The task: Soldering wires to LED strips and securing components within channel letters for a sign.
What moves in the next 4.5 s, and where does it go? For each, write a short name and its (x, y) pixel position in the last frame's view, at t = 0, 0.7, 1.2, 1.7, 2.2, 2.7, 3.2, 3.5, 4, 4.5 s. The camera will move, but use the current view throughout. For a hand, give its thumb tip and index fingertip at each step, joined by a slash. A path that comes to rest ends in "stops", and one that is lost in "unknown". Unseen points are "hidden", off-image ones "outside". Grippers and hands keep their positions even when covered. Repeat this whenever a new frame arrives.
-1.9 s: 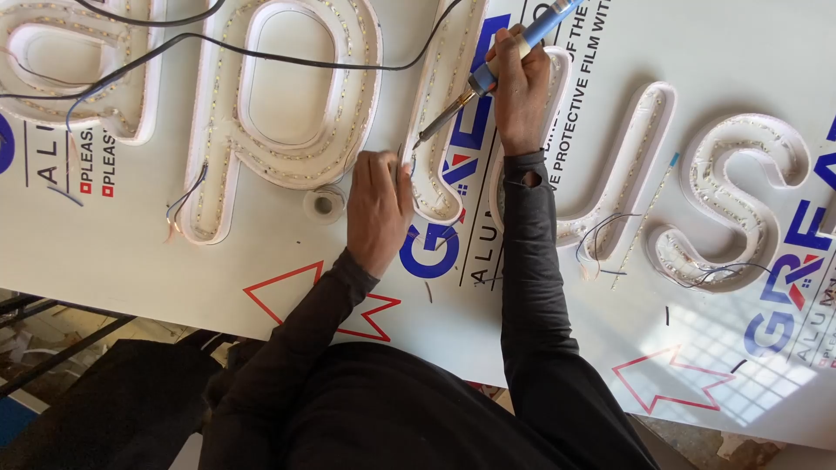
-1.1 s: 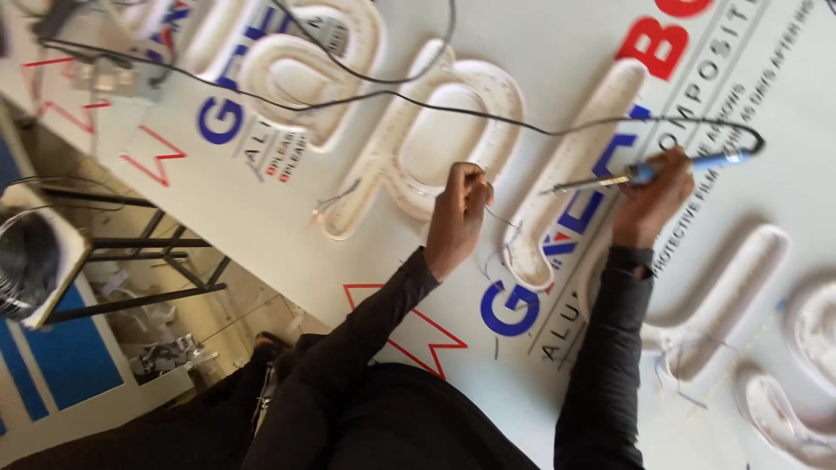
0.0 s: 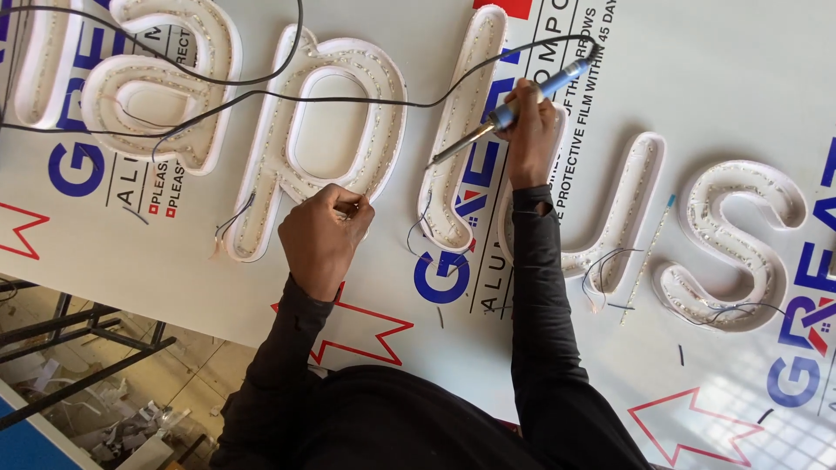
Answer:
blue-handled soldering iron: (507, 114) (500, 113) (501, 112) (500, 87) outside outside stops
short thin wire piece: hidden hidden (369, 203) hidden hidden hidden outside outside outside outside
left hand: (365, 202)/(356, 204) (374, 194)/(366, 194) (381, 197)/(372, 188) (344, 215)/(337, 206) (264, 263)/(271, 259) (21, 312)/(50, 293) outside outside outside outside
right hand: (525, 82)/(506, 103) (517, 81)/(498, 103) (520, 75)/(503, 101) (533, 72)/(508, 88) outside (296, 187)/(297, 142) outside outside outside outside

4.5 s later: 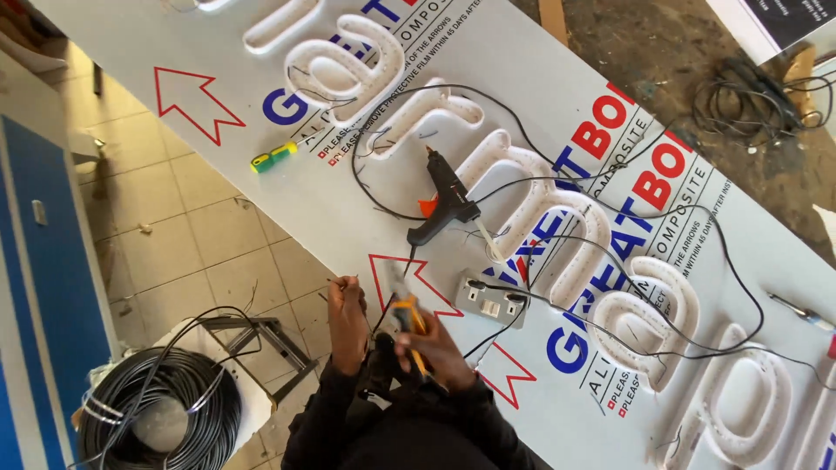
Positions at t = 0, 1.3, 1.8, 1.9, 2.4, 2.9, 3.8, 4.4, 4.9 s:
orange and black pliers: (408, 315) (567, 373) (635, 410) (642, 385) (728, 403) (691, 326) (594, 387) stops
short thin wire piece: (340, 283) (578, 374) (673, 424) outside hidden hidden (562, 344) (551, 319) (543, 290)
left hand: (352, 279)/(358, 288) (586, 370)/(588, 366) (668, 430)/(688, 433) (746, 467)/(775, 451) (794, 469)/outside (685, 392)/(701, 398) (546, 312)/(557, 316) (435, 233)/(422, 230) (443, 233)/(432, 206)
right hand: (393, 337)/(388, 310) (568, 406)/(560, 379) (618, 424)/(619, 425) (630, 415)/(634, 422) (697, 396)/(692, 419) (731, 343)/(733, 351) (569, 367)/(574, 353) (559, 328)/(552, 329) (547, 308)/(546, 307)

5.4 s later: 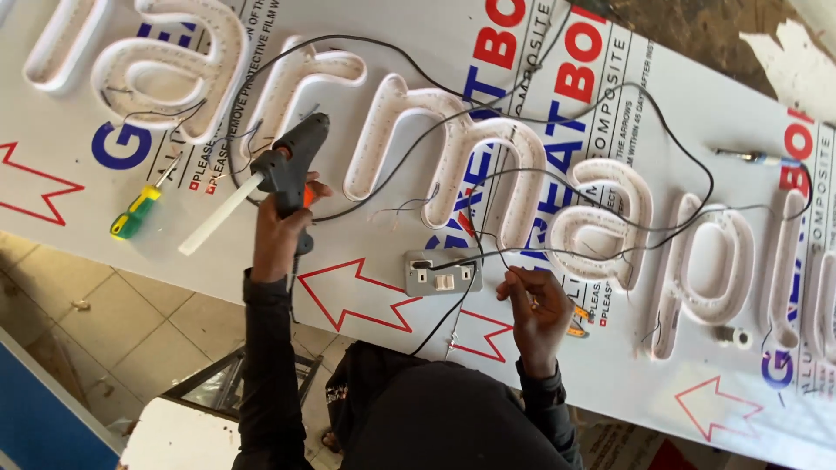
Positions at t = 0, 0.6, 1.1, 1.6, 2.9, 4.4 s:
black hot glue gun: (290, 163) (294, 163) (335, 179) (349, 181) (603, 253) hidden
short thin wire piece: (503, 261) (515, 262) (521, 271) (528, 286) (682, 348) (701, 332)
left hand: (313, 218)/(320, 179) (283, 168)/(306, 199) (323, 179)/(340, 184) (347, 180)/(358, 194) (666, 350)/(673, 351) (697, 341)/(700, 333)
right hand: (510, 273)/(508, 272) (523, 278)/(518, 272) (529, 285)/(526, 281) (536, 308)/(533, 303) (692, 352)/(697, 353) (708, 329)/(707, 336)

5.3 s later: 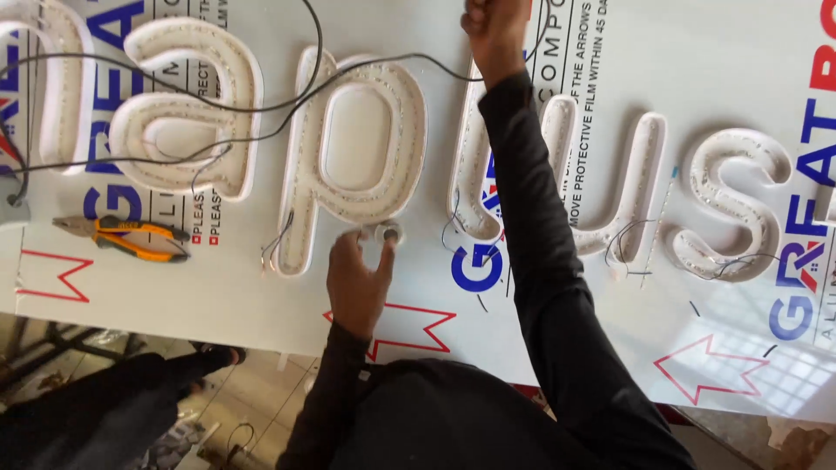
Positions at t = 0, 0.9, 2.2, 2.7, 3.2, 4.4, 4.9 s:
blue-handled soldering iron: hidden (506, 171) (502, 193) stops
small white solder spool: (388, 234) (356, 264) stops
left hand: (391, 247)/(367, 237) (402, 234)/(407, 230) (424, 247)/(432, 247) stops

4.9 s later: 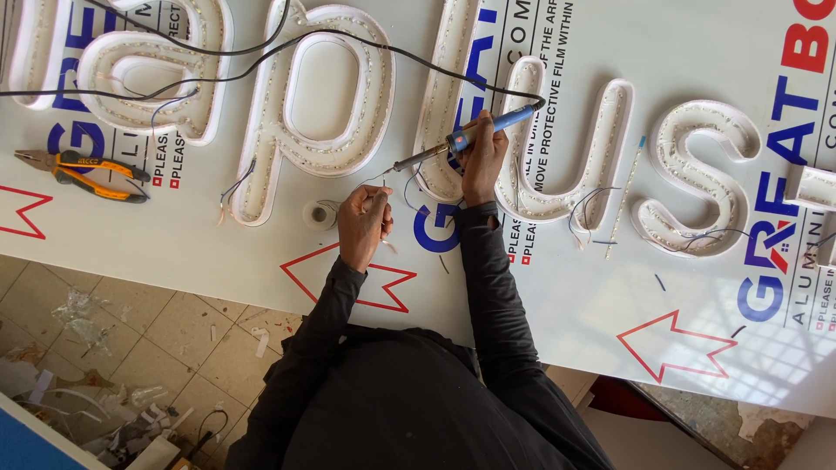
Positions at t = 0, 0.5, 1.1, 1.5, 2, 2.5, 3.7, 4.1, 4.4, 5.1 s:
short thin wire piece: (385, 239) (387, 242) (384, 228) (370, 200) (372, 197) (372, 192) (371, 190) (371, 187) stops
left hand: (387, 192)/(393, 194) (373, 183)/(390, 194) (373, 177)/(379, 170) (368, 199)/(371, 199) (378, 195)/(377, 190) (378, 194)/(378, 190) (374, 190)/(373, 188) stops
right hand: (487, 110)/(464, 130) (490, 108)/(468, 130) (491, 108)/(468, 128) (485, 111)/(465, 130) (472, 111)/(455, 131) stops

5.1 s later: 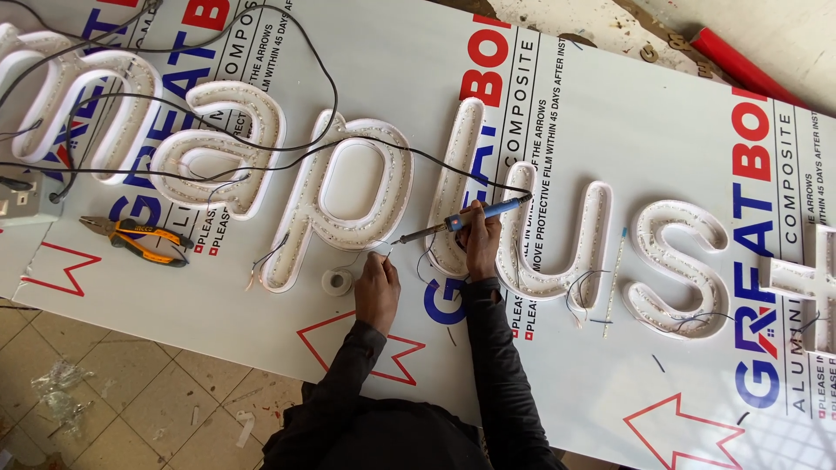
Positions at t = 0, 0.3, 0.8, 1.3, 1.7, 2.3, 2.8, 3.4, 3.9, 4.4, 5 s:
blue-handled soldering iron: (457, 222) (464, 204) (454, 92) (436, 91) stops
orange and black pliers: (135, 238) (135, 238) (135, 238) (135, 238) (138, 230) (201, 250) (259, 277) (371, 305) (391, 308) (393, 312) (434, 300)
short thin wire piece: (388, 257) (390, 270) (292, 279) (184, 306) (58, 253) (159, 227) (251, 248) (351, 298) (368, 299) (372, 303) (381, 305)
left hand: (388, 260)/(388, 262) (391, 271)/(391, 272) (295, 281)/(306, 288) (144, 272)/(164, 273) (52, 257)/(74, 256) (141, 225)/(163, 231) (243, 253)/(254, 244) (351, 293)/(355, 291) (366, 298)/(371, 297) (372, 303)/(375, 300) (382, 312)/(379, 320)
right hand: (478, 199)/(461, 213) (489, 185)/(473, 201) (467, 77)/(447, 89) (230, 221)/(224, 222) (154, 248)/(158, 229) (189, 245)/(203, 254) (237, 303)/(239, 287) (368, 325)/(365, 331) (396, 337)/(385, 332) (397, 339)/(385, 335) (424, 315)/(435, 304)

